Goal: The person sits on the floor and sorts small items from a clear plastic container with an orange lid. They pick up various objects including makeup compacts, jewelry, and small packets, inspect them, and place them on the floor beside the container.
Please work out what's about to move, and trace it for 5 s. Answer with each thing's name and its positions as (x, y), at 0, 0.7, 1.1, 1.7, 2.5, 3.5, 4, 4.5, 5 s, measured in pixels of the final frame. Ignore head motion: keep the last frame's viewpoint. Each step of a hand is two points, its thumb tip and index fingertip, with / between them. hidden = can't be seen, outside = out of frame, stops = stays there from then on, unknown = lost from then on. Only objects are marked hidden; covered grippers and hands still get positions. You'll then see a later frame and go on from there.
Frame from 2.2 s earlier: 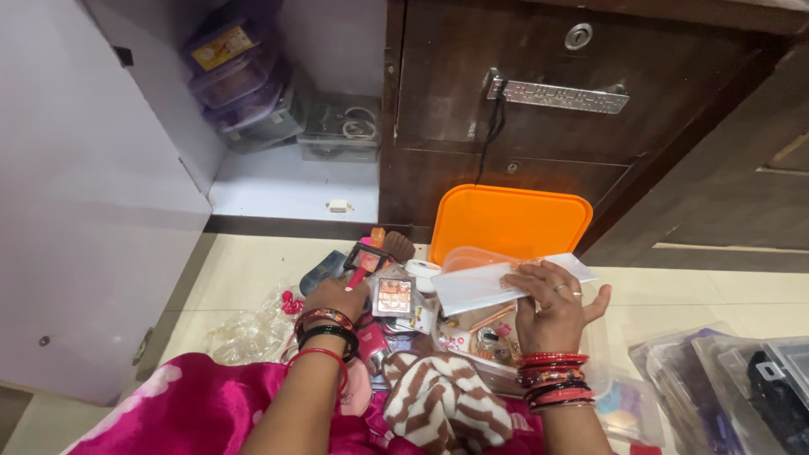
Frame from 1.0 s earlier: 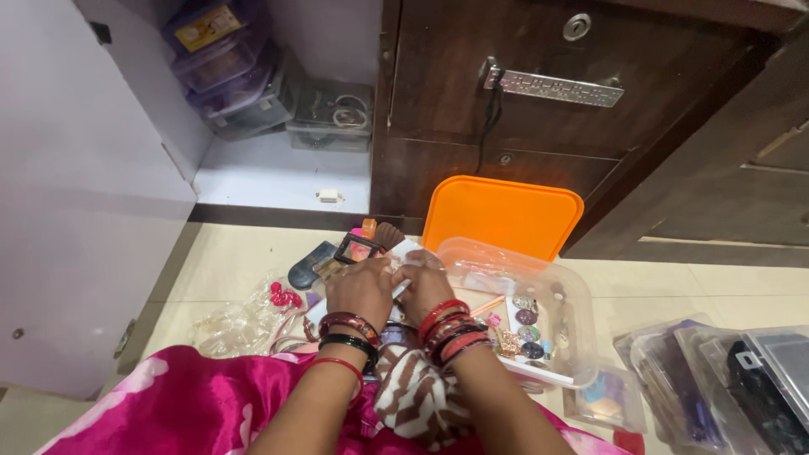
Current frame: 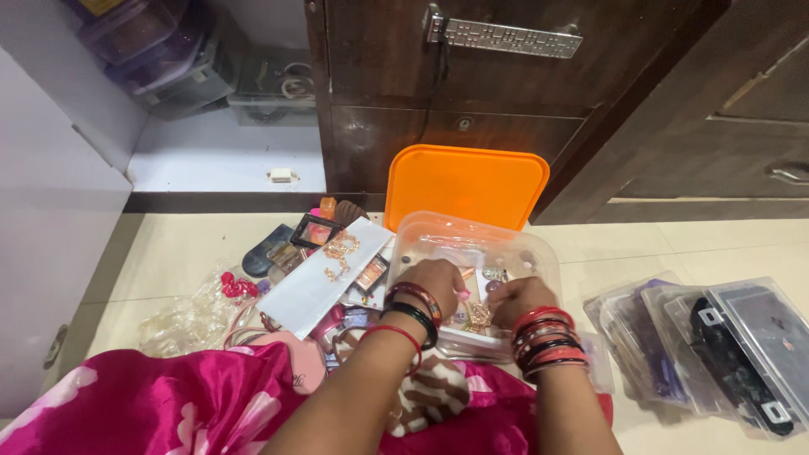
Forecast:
clear plastic container: (473, 284) (473, 284) (473, 284) (473, 284) (473, 284) (471, 285) (505, 299) stops
white card of round brooches: (493, 278) (493, 278) (493, 278) (493, 278) (485, 299) (484, 300) (534, 308) (533, 303) (516, 293)
gold beaded jewelry piece: (478, 316) (478, 316) (484, 314) (480, 315) hidden hidden hidden (572, 292) (555, 289)
left hand: (452, 298)/(458, 293) (457, 320)/(461, 294) (447, 322)/(447, 301) (452, 328)/(461, 296) (446, 316)/(444, 300) (436, 315)/(439, 307) (494, 338)/(499, 329) (499, 305)/(502, 302) (467, 291)/(472, 281)
right hand: (498, 310)/(494, 302) (486, 329)/(490, 323) (486, 299)/(496, 304) (494, 291)/(499, 300) (489, 318)/(510, 290) (492, 298)/(499, 306) (531, 318)/(535, 310) (545, 293)/(544, 299) (529, 289)/(526, 283)

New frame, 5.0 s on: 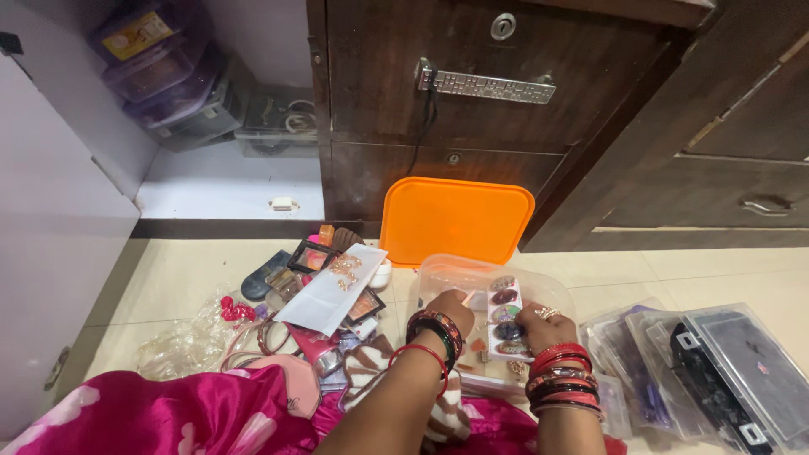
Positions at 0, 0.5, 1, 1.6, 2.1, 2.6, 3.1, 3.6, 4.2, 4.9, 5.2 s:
white card of round brooches: (507, 316) (478, 300) (422, 263) (395, 279) (399, 307) stops
gold beaded jewelry piece: (545, 312) (515, 302) (527, 302) (489, 311) hidden hidden hidden hidden hidden hidden hidden
gold bangle: (476, 340) (476, 340) (476, 340) (476, 340) (476, 340) (476, 340) (476, 340) (476, 314) (476, 292) (433, 294) (418, 295)
left hand: (461, 314)/(466, 304) (479, 303)/(472, 292) (423, 282)/(416, 272) (396, 284)/(399, 280) (477, 295)/(476, 282) (407, 271)/(399, 259) (441, 299)/(443, 290) (461, 352)/(454, 338) (471, 321)/(465, 306) (391, 288)/(392, 289) (405, 286)/(396, 275)
right hand: (520, 312)/(518, 306) (497, 308)/(491, 291) (515, 299)/(510, 287) (489, 298)/(476, 294) (482, 290)/(466, 293) (481, 270)/(447, 276) (479, 310)/(474, 314) (471, 354)/(481, 348) (477, 310)/(474, 309) (397, 287)/(383, 282) (419, 269)/(402, 279)

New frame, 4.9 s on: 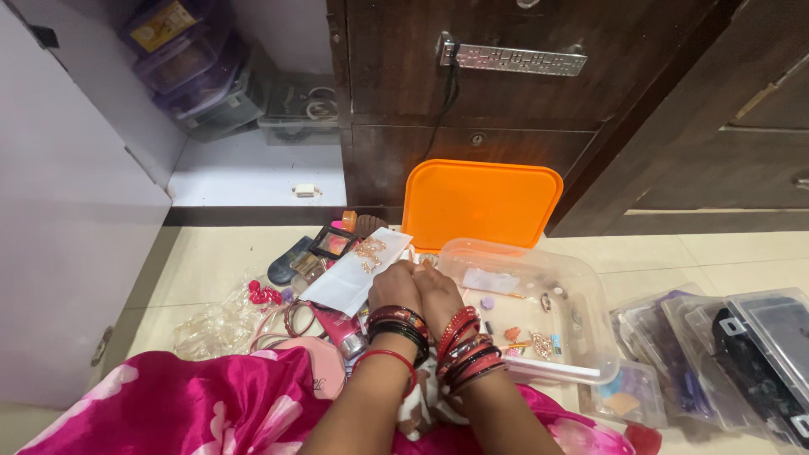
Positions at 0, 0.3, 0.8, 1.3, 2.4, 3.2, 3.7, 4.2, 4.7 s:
gold bangle: (461, 277) (445, 278) (419, 279) (419, 279) (419, 279) (419, 279) hidden hidden hidden
small clear packet: (490, 281) (490, 281) (490, 281) (490, 281) (490, 281) (506, 290) (532, 289) (474, 226) (401, 263)
left hand: (414, 270)/(415, 271) (428, 268)/(419, 257) (480, 327)/(471, 312) (476, 338)/(469, 318) (414, 272)/(412, 280) (486, 288)/(483, 274) (507, 304)/(500, 280) (448, 268)/(445, 237) (436, 264)/(436, 264)
right hand: (420, 269)/(406, 265) (442, 251)/(425, 261) (487, 319)/(487, 324) (482, 308)/(481, 325) (423, 267)/(407, 276) (509, 308)/(514, 277) (530, 296)/(526, 277) (470, 268)/(479, 240) (430, 271)/(425, 257)

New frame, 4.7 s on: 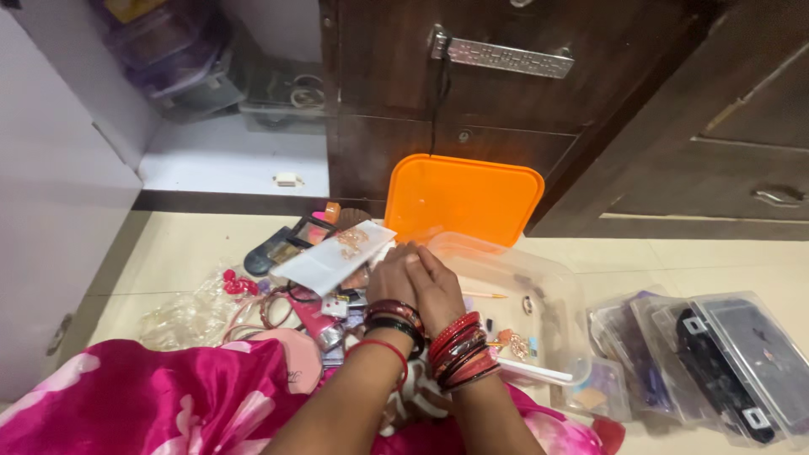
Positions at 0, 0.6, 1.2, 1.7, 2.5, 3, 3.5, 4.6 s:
small clear packet: (383, 255) (401, 261) stops
thin peach stick: (485, 296) hidden hidden hidden (426, 236) (398, 244) hidden hidden
left hand: (417, 256)/(417, 256) (480, 303)/(478, 290) (464, 281)/(462, 278) (469, 301)/(460, 290) (413, 267)/(418, 255) (398, 266)/(402, 254) (490, 275)/(487, 273) (419, 241)/(418, 239)
right hand: (412, 263)/(407, 250) (490, 289)/(487, 291) (482, 293)/(474, 288) (479, 301)/(471, 302) (427, 265)/(434, 243) (407, 266)/(397, 248) (496, 269)/(489, 268) (426, 241)/(407, 232)

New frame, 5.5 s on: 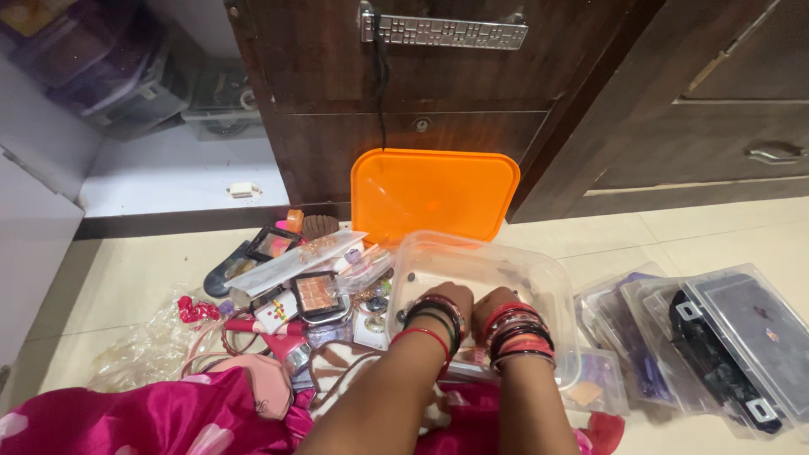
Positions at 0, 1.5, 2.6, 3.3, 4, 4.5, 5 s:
left hand: (459, 322)/(460, 310) (361, 254)/(350, 255) (481, 316)/(479, 306) (455, 317)/(446, 301) (456, 307)/(460, 299) (468, 278)/(477, 271) (404, 240)/(404, 234)
right hand: (474, 317)/(480, 324) (383, 270)/(386, 235) (501, 316)/(501, 305) (477, 330)/(484, 316) (473, 339)/(477, 333) (478, 274)/(460, 277) (433, 229)/(384, 235)

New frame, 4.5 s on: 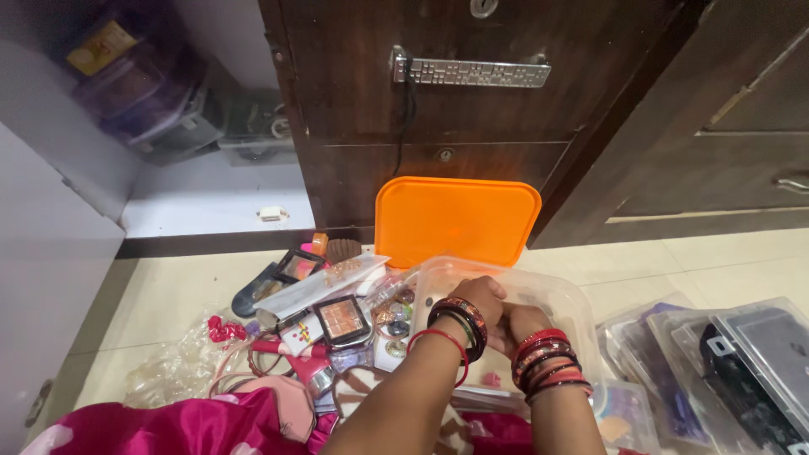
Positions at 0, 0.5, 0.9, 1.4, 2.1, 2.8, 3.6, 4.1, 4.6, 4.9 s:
small pink trinket: (492, 378) (492, 378) (492, 378) (492, 378) hidden hidden (488, 304) (440, 287) (397, 272) (397, 272)
left hand: (493, 304)/(502, 296) (431, 265)/(431, 259) (402, 266)/(394, 271) (478, 271)/(492, 266) (526, 336)/(528, 331) (494, 375)/(493, 366) (495, 324)/(490, 310) (415, 283)/(399, 273) (457, 334)/(457, 314) (459, 351)/(456, 334)
right hand: (502, 300)/(483, 302) (462, 255)/(413, 259) (449, 251)/(392, 264) (529, 278)/(511, 282) (536, 351)/(541, 342) (509, 394)/(506, 385) (504, 308)/(498, 308) (421, 289)/(408, 278) (461, 331)/(460, 323) (466, 373)/(467, 344)

